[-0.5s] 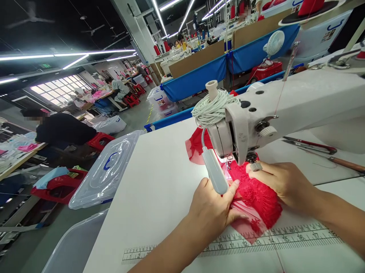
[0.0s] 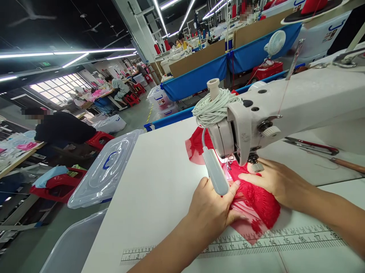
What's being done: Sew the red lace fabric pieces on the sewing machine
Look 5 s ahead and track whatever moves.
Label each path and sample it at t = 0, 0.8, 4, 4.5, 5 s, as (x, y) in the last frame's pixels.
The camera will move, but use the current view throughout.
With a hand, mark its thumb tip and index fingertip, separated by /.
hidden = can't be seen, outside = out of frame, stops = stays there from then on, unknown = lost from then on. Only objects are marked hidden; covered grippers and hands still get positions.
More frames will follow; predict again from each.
red lace fabric piece: (254, 199) (252, 198) (241, 175) (241, 179) (247, 192)
left hand: (255, 218)/(237, 182) (253, 216)/(236, 180) (238, 181)/(221, 181) (246, 194)/(226, 185) (222, 196)/(229, 198)
right hand: (250, 175)/(251, 185) (254, 173)/(254, 183) (257, 175)/(253, 178) (263, 165)/(259, 172) (265, 178)/(252, 182)

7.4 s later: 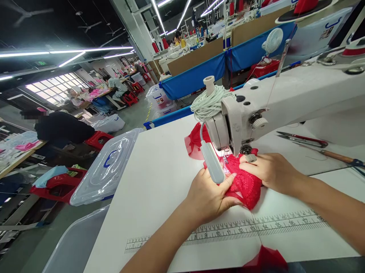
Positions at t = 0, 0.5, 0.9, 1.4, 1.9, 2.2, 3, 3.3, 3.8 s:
red lace fabric piece: (242, 184) (244, 184) (243, 184) (242, 182) (244, 181) (243, 182) (239, 175) (238, 175) (236, 173)
left hand: (243, 206)/(234, 175) (249, 212)/(231, 173) (250, 214)/(231, 175) (246, 210)/(231, 172) (255, 221)/(234, 178) (254, 219)/(233, 177) (254, 228)/(234, 177) (257, 228)/(235, 178) (251, 218)/(232, 173)
right hand: (258, 167)/(253, 174) (259, 167)/(255, 177) (260, 168)/(255, 175) (262, 175)/(243, 172) (259, 167)/(255, 178) (259, 167)/(254, 177) (260, 168)/(253, 175) (258, 166)/(257, 175) (260, 165)/(257, 174)

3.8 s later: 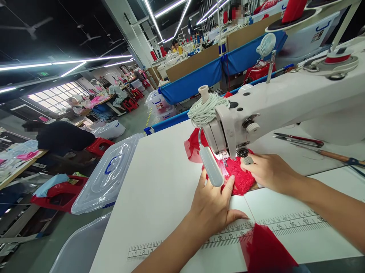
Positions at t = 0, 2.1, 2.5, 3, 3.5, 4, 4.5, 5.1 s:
red lace fabric piece: (236, 175) (228, 166) (227, 170) (230, 169) (233, 171) (233, 172) (232, 170) (230, 168)
right hand: (259, 167)/(256, 176) (249, 166)/(245, 174) (238, 177)/(230, 167) (249, 175)/(242, 183) (252, 175)/(253, 187) (253, 174)/(253, 185) (251, 170)/(251, 181) (250, 169)/(248, 179)

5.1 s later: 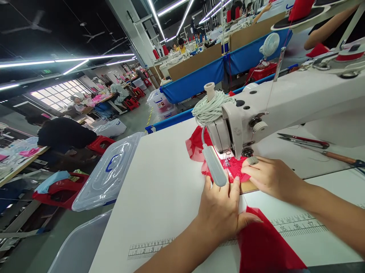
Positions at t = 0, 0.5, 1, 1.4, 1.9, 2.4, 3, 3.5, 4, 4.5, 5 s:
red lace fabric piece: (233, 168) (232, 166) (228, 163) (230, 163) (228, 161) (225, 161) (204, 146) (194, 193) (184, 218) (214, 204) (225, 200)
left hand: (264, 220)/(238, 178) (260, 210)/(235, 173) (264, 216)/(235, 173) (267, 220)/(237, 177) (259, 213)/(234, 172) (255, 206)/(233, 174) (223, 176)/(220, 164) (168, 192)/(164, 187) (162, 202)/(176, 205) (206, 183)/(209, 184) (219, 192)/(210, 202)
right hand: (253, 169)/(251, 180) (251, 167)/(248, 175) (255, 174)/(240, 177) (255, 176)/(240, 177) (253, 173)/(236, 174) (251, 172)/(237, 173) (253, 171)/(233, 171) (242, 208)/(231, 221) (195, 219)/(193, 206) (223, 200)/(226, 200) (235, 191)/(234, 187)

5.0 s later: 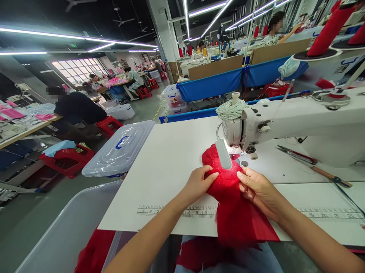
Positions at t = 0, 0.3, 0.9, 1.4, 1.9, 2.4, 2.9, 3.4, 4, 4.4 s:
red lace fabric piece: (225, 180) (220, 178) (224, 178) (225, 176) (216, 182) (214, 179) (218, 181) (216, 182) (210, 182) (209, 184)
left hand: (222, 174)/(212, 182) (211, 158)/(213, 168) (229, 158)/(230, 161) (235, 157)/(230, 162) (224, 171)/(211, 172) (217, 161)/(209, 166) (226, 163)/(218, 166) (227, 164)/(221, 166) (218, 165)/(208, 171) (211, 174)/(201, 173)
right hand: (235, 172)/(233, 174) (231, 177)/(228, 177) (237, 173)/(238, 171) (240, 173)/(242, 172) (225, 188)/(235, 193) (225, 190)/(225, 184) (238, 174)/(237, 169) (231, 178)/(232, 178) (226, 177)/(227, 179) (225, 173)/(224, 175)

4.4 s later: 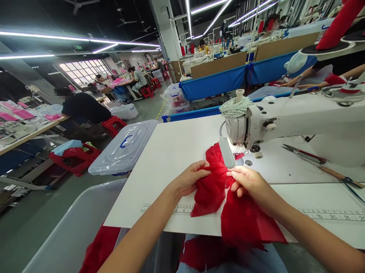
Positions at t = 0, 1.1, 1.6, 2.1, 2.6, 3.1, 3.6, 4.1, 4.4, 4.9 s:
red lace fabric piece: (212, 184) (211, 185) (218, 180) (218, 179) (218, 180) (218, 184) (234, 196) (239, 194) (238, 195) (236, 193)
left hand: (215, 173)/(204, 172) (210, 171)/(206, 163) (226, 158)/(228, 159) (226, 156)/(228, 156) (222, 157)/(226, 158) (219, 161)/(222, 163) (236, 177)/(236, 174) (239, 178)/(239, 172) (239, 179)/(239, 173) (241, 182)/(242, 177)
right hand: (229, 172)/(228, 174) (227, 183)/(226, 174) (234, 169)/(233, 168) (235, 175)/(231, 163) (233, 174)/(234, 157) (232, 177)/(230, 160) (243, 167)/(241, 160) (253, 182)/(248, 177) (255, 183)/(251, 182) (246, 197)/(242, 182)

